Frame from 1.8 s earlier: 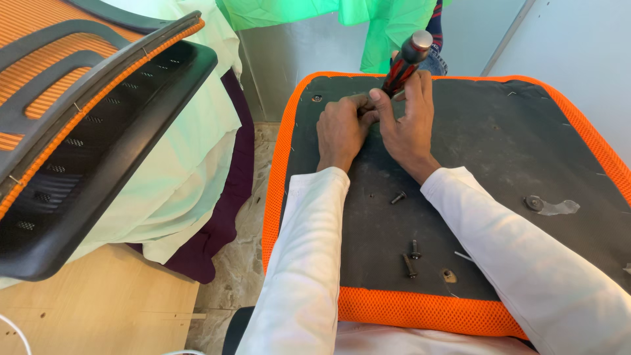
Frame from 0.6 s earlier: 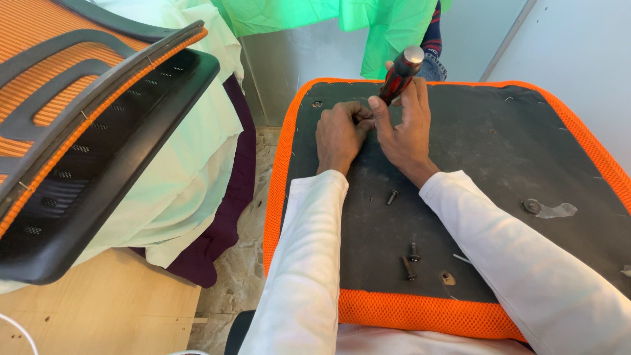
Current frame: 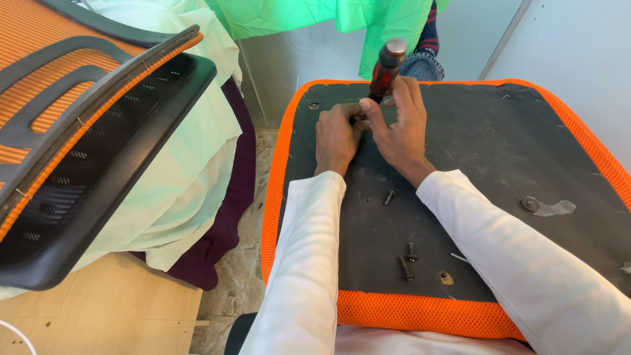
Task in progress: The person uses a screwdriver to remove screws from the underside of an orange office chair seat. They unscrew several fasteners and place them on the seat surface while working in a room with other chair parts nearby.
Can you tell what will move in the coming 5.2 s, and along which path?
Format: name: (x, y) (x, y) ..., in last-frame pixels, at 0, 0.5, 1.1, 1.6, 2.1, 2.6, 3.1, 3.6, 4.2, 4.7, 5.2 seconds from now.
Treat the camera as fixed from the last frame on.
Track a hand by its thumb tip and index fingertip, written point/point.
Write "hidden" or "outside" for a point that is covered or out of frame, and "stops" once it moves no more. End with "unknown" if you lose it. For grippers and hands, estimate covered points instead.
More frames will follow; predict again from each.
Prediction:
red and black screwdriver: (382, 82) (369, 91) (372, 89) (369, 91) (377, 80) (387, 67) (388, 69) (393, 78) (381, 83) (381, 82) (378, 70)
right hand: (363, 100)/(380, 75) (355, 107)/(372, 79) (356, 106)/(373, 83) (353, 104)/(372, 83) (358, 97)/(377, 75) (373, 87)/(390, 57) (373, 88)/(388, 62) (365, 95)/(382, 80) (361, 101)/(375, 72) (363, 100)/(377, 73) (370, 94)/(386, 60)

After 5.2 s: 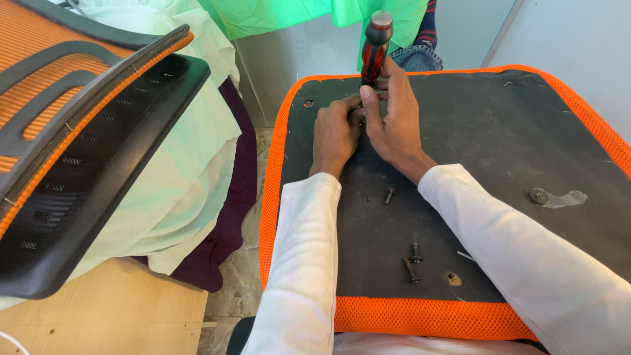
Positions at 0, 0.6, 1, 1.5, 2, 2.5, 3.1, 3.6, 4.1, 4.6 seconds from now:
red and black screwdriver: (372, 64) (375, 60) (377, 60) (377, 60) (380, 66) (376, 68) (389, 68) (382, 72) (371, 68) (378, 63)
right hand: (364, 89)/(379, 53) (372, 86)/(385, 49) (367, 84)/(388, 45) (368, 87)/(388, 48) (361, 88)/(373, 63) (357, 91)/(369, 71) (363, 88)/(381, 52) (354, 93)/(375, 57) (358, 90)/(372, 62) (371, 87)/(381, 54)

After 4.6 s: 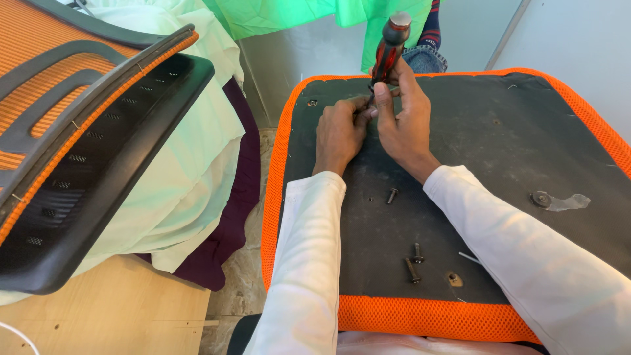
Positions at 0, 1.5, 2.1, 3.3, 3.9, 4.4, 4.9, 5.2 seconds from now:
red and black screwdriver: (385, 64) (357, 81) (381, 59) (408, 33) (400, 31) (382, 50) (374, 62) (375, 63)
left hand: (375, 110)/(371, 101) (368, 119)/(363, 116) (374, 111)/(369, 113) (371, 104)/(366, 96) (379, 105)/(374, 89) (377, 102)/(374, 96) (371, 103)/(366, 107) (374, 111)/(381, 93)
right hand: (377, 88)/(387, 55) (358, 99)/(372, 66) (365, 81)/(390, 47) (395, 53)/outside (386, 27)/outside (364, 58)/outside (352, 72)/(405, 2) (354, 71)/(406, 16)

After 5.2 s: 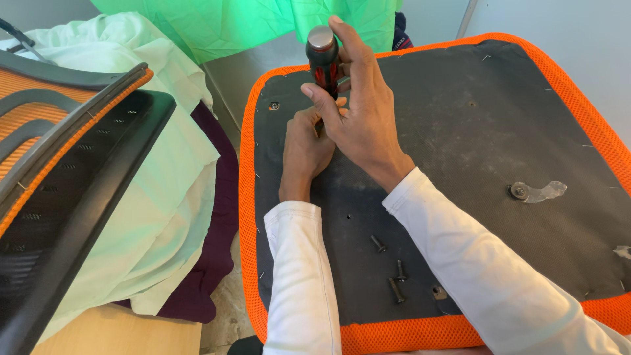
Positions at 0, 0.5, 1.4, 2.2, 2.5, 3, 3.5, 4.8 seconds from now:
red and black screwdriver: (325, 76) (325, 78) (329, 70) (327, 66) (330, 65) (330, 66) (338, 67) (343, 57)
left hand: (336, 122)/(341, 102) (334, 121)/(338, 109) (330, 115)/(331, 105) (330, 116)/(335, 111) (330, 116)/(334, 110) (331, 114)/(333, 111) (338, 114)/(330, 110) (337, 111)/(339, 103)
right hand: (303, 90)/(341, 31) (304, 92)/(341, 34) (310, 85)/(351, 27) (311, 87)/(346, 31) (311, 86)/(347, 30) (309, 88)/(349, 35) (313, 83)/(368, 23) (334, 72)/(367, 32)

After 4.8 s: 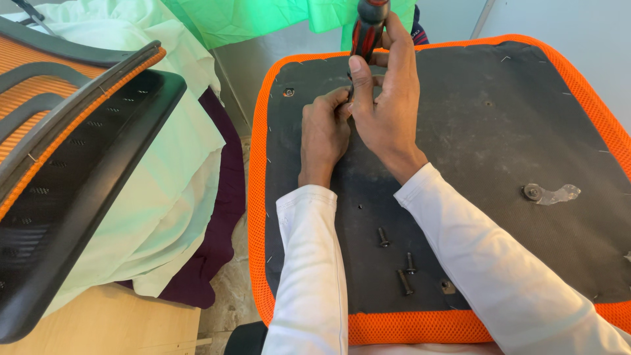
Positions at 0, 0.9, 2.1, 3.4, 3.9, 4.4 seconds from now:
right hand: (353, 61)/(389, 22) (346, 65)/(384, 15) (339, 59)/(396, 8) (344, 63)/(381, 16) (345, 63)/(385, 11) (350, 66)/(387, 13)

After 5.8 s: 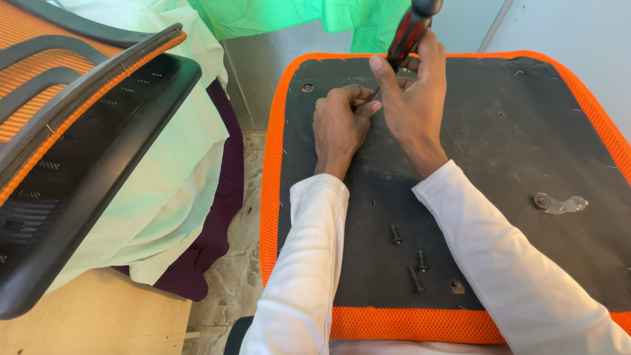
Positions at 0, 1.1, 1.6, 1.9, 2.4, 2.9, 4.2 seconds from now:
red and black screwdriver: (401, 46) (389, 48) (392, 46) (397, 43) (398, 50) (401, 54) (395, 59)
right hand: (376, 63)/(409, 27) (368, 67)/(398, 26) (373, 64)/(401, 25) (385, 58)/(418, 16) (373, 66)/(400, 29) (371, 70)/(398, 33) (367, 78)/(402, 32)

